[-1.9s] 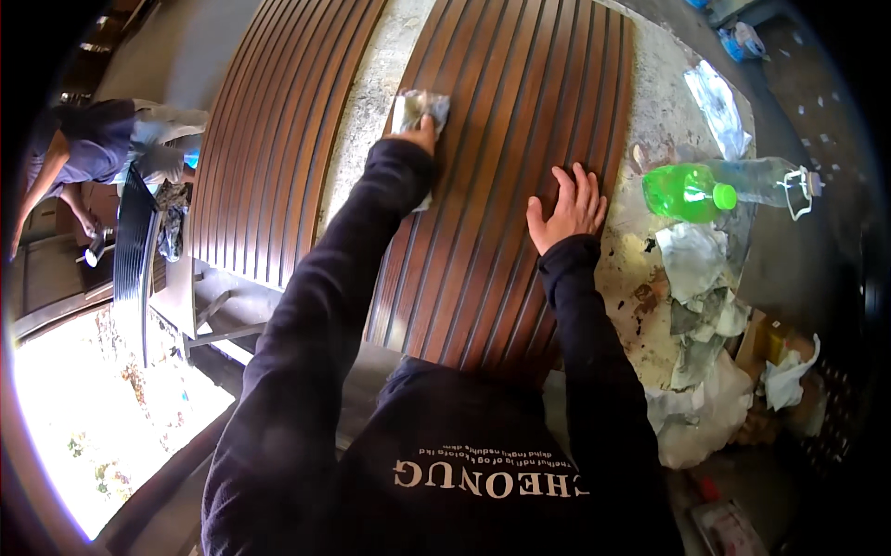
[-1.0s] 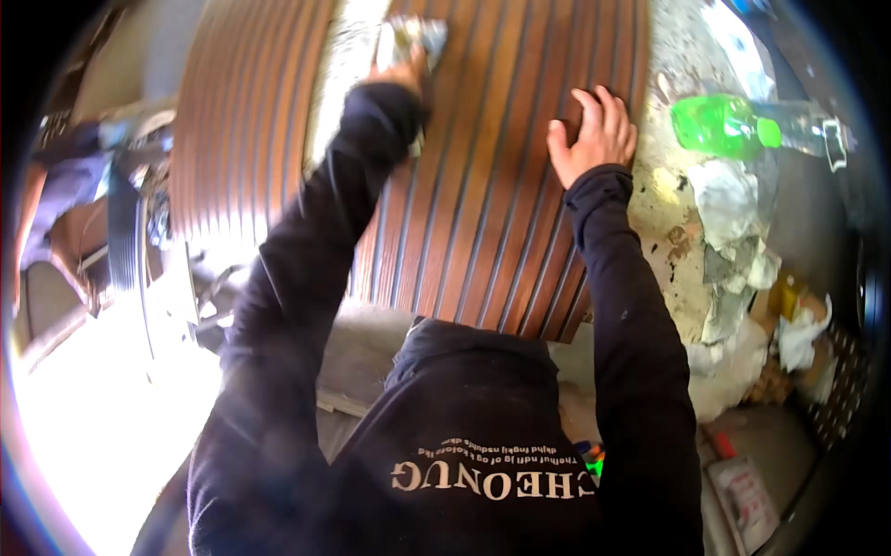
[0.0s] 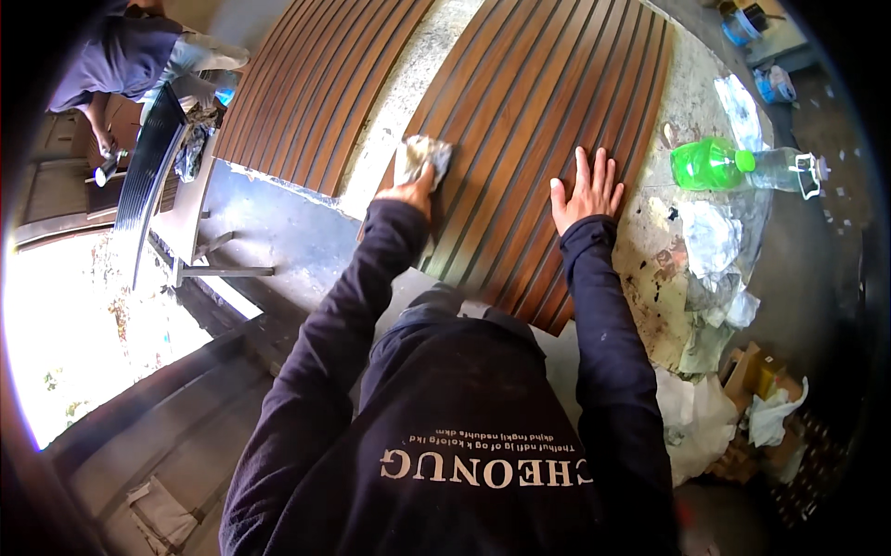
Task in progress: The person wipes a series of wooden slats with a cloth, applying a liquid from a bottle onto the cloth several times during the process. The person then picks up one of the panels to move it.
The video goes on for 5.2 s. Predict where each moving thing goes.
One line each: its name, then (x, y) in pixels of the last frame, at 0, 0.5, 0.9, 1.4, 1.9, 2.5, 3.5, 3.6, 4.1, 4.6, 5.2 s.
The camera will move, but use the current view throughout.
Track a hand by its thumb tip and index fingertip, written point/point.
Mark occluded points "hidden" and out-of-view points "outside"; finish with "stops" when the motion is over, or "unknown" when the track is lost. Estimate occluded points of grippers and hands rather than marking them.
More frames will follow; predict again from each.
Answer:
stained white cloth: (423, 160) (433, 142) (406, 206) (402, 223) (329, 257) (427, 135) (423, 152) (422, 152) (461, 55) (448, 85) (456, 100)
left hand: (418, 200)/(427, 169) (431, 180)/(440, 150) (399, 245)/(412, 208) (399, 257)/(408, 227) (328, 288)/(326, 268) (418, 169)/(426, 141) (408, 195)/(420, 152) (416, 198)/(420, 163) (455, 73)/(450, 66) (437, 101)/(431, 93) (447, 116)/(442, 110)

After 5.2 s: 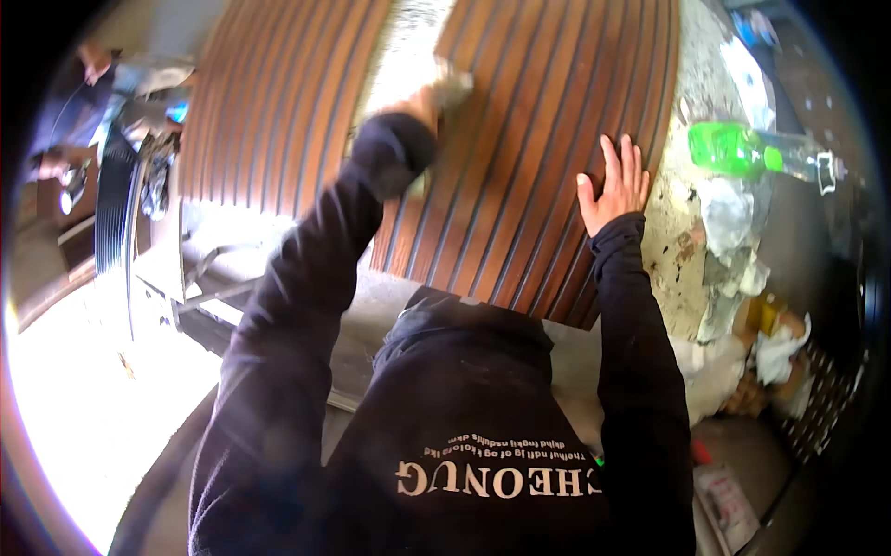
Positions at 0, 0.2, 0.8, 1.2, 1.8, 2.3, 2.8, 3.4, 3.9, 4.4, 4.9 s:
stained white cloth: (445, 86) (385, 254) (410, 233) (406, 237) (393, 224) (391, 225) (389, 248) (391, 241) (385, 242) (386, 274) (407, 253)
left hand: (438, 107)/(430, 99) (386, 286)/(380, 283) (409, 253)/(396, 249) (405, 253)/(398, 243) (396, 240)/(385, 240) (393, 241)/(385, 236) (388, 262)/(380, 260) (390, 255)/(381, 254) (388, 261)/(379, 261) (382, 285)/(374, 280) (408, 262)/(402, 258)
right hand: (583, 175)/(607, 138) (582, 163)/(608, 128) (556, 218)/(594, 173) (540, 214)/(575, 164) unknown

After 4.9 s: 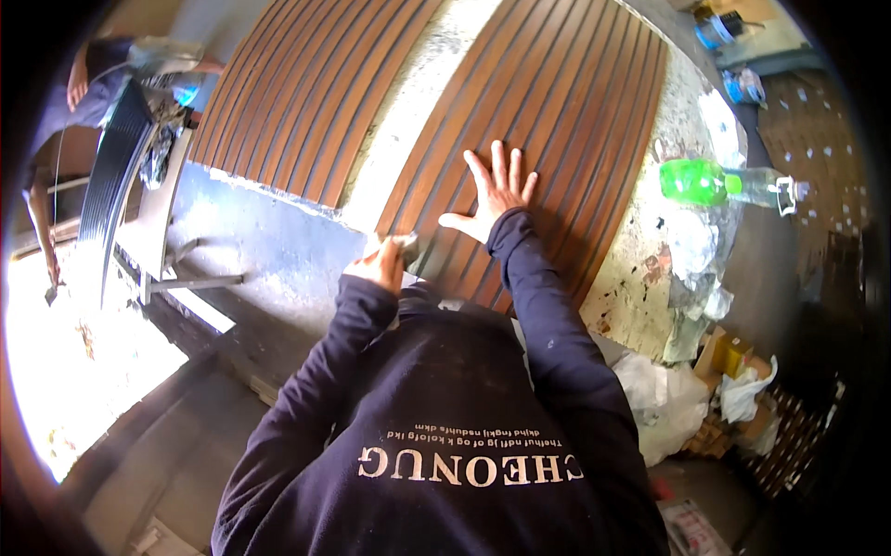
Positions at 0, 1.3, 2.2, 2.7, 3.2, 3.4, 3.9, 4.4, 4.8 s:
stained white cloth: (402, 243) (480, 104) (470, 202) (400, 152) (438, 199) (455, 255) (496, 275) (534, 297) (525, 317)
brown slatted wooden panel: (539, 132) (539, 132) (539, 132) (539, 132) (571, 120) (559, 146) (555, 158) stops
left hand: (402, 253)/(396, 248) (476, 111)/(465, 104) (466, 211)/(460, 202) (393, 161)/(387, 154) (423, 206)/(419, 197) (442, 265)/(438, 258) (494, 284)/(496, 279) (532, 238)/(531, 232) (519, 263)/(519, 258)
right hand: (447, 221)/(472, 151) (550, 220)/(588, 184) (560, 231)/(593, 201) (541, 210)/(575, 176) (588, 241)/(608, 199) (604, 242)/(619, 208) (613, 236)/(629, 207) stops

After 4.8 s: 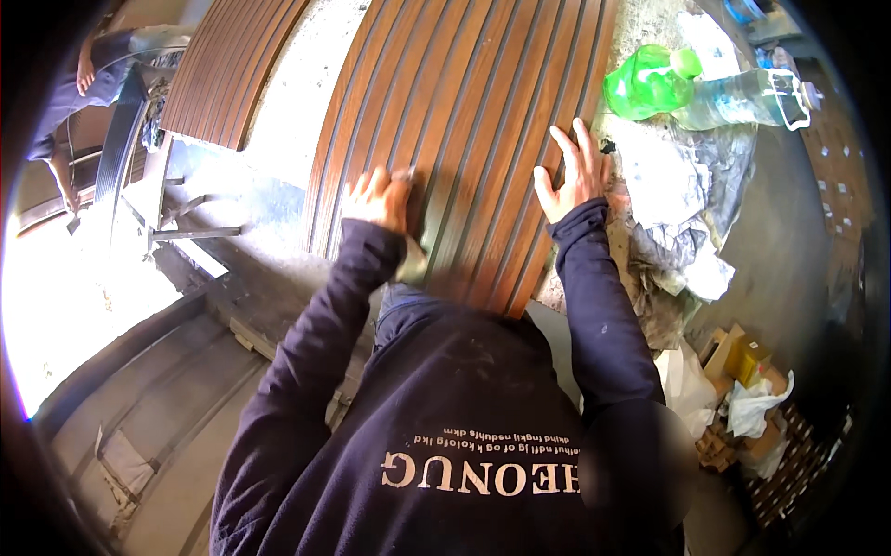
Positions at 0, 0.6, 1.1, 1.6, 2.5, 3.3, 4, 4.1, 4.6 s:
stained white cloth: (411, 257) (424, 205) (421, 230) (444, 210) (476, 261) (482, 185) (416, 277) (433, 288) (427, 276)
left hand: (403, 194)/(405, 188) (418, 135)/(423, 125) (415, 163)/(415, 158) (434, 137)/(433, 131) (481, 193)/(481, 191) (501, 137)/(505, 112) (409, 281)/(411, 271) (427, 231)/(424, 224) (421, 213)/(417, 218)

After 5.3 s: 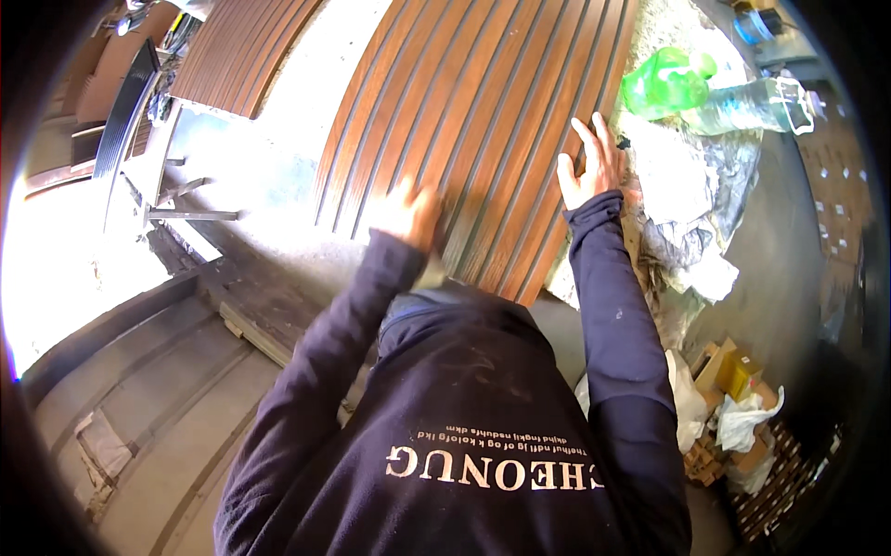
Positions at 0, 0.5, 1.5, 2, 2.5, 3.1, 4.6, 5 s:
stained white cloth: (432, 268) (374, 258) (423, 240) hidden hidden hidden (417, 225) (424, 216)
left hand: (431, 205)/(432, 194) (350, 222)/(351, 219) (408, 180)/(406, 189) (411, 190)/(407, 184) (404, 204)/(403, 198) (370, 191)/(371, 182) (419, 166)/(415, 158) (429, 159)/(425, 152)
right hand: (565, 155)/(579, 121) (554, 159)/(563, 129) (547, 154)/(558, 126) (552, 160)/(561, 135) (528, 179)/(539, 165) (434, 166)/(445, 158) (495, 208)/(500, 213) (499, 209)/(506, 200)

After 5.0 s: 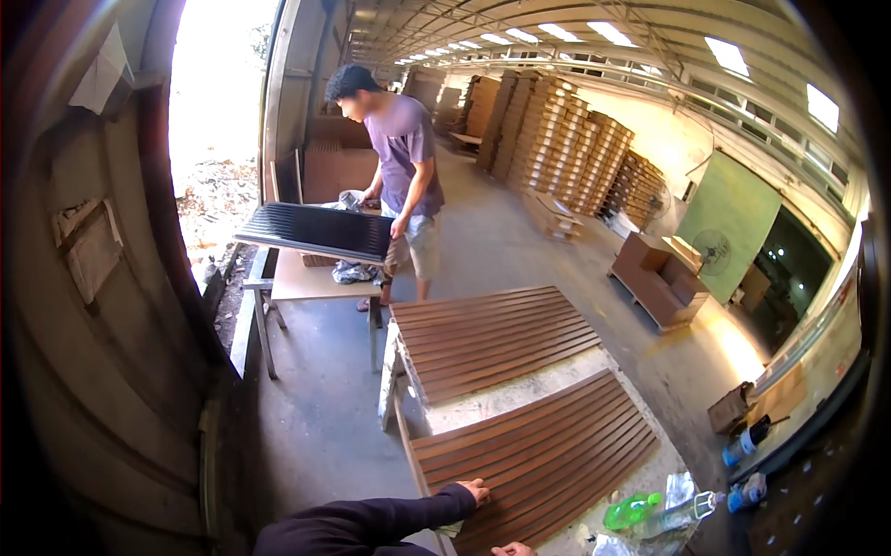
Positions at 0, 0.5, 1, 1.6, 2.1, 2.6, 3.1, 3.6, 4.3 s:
stained white cloth: (450, 528) (448, 526) (416, 533) (429, 522) (445, 526) (452, 524) (451, 529) stops
left hand: (481, 502)/(480, 498) (482, 501)/(480, 497) (445, 505)/(438, 501) (426, 524)/(431, 518) (463, 494)/(462, 494) (471, 496)/(471, 493) (474, 497)/(475, 495) (464, 508)/(465, 504) (466, 504)/(466, 502)
right hand: (490, 550)/(495, 548) (499, 545)/(505, 547) (556, 522)/(559, 531) (559, 516)/(573, 510) (550, 519)/(571, 507) stops

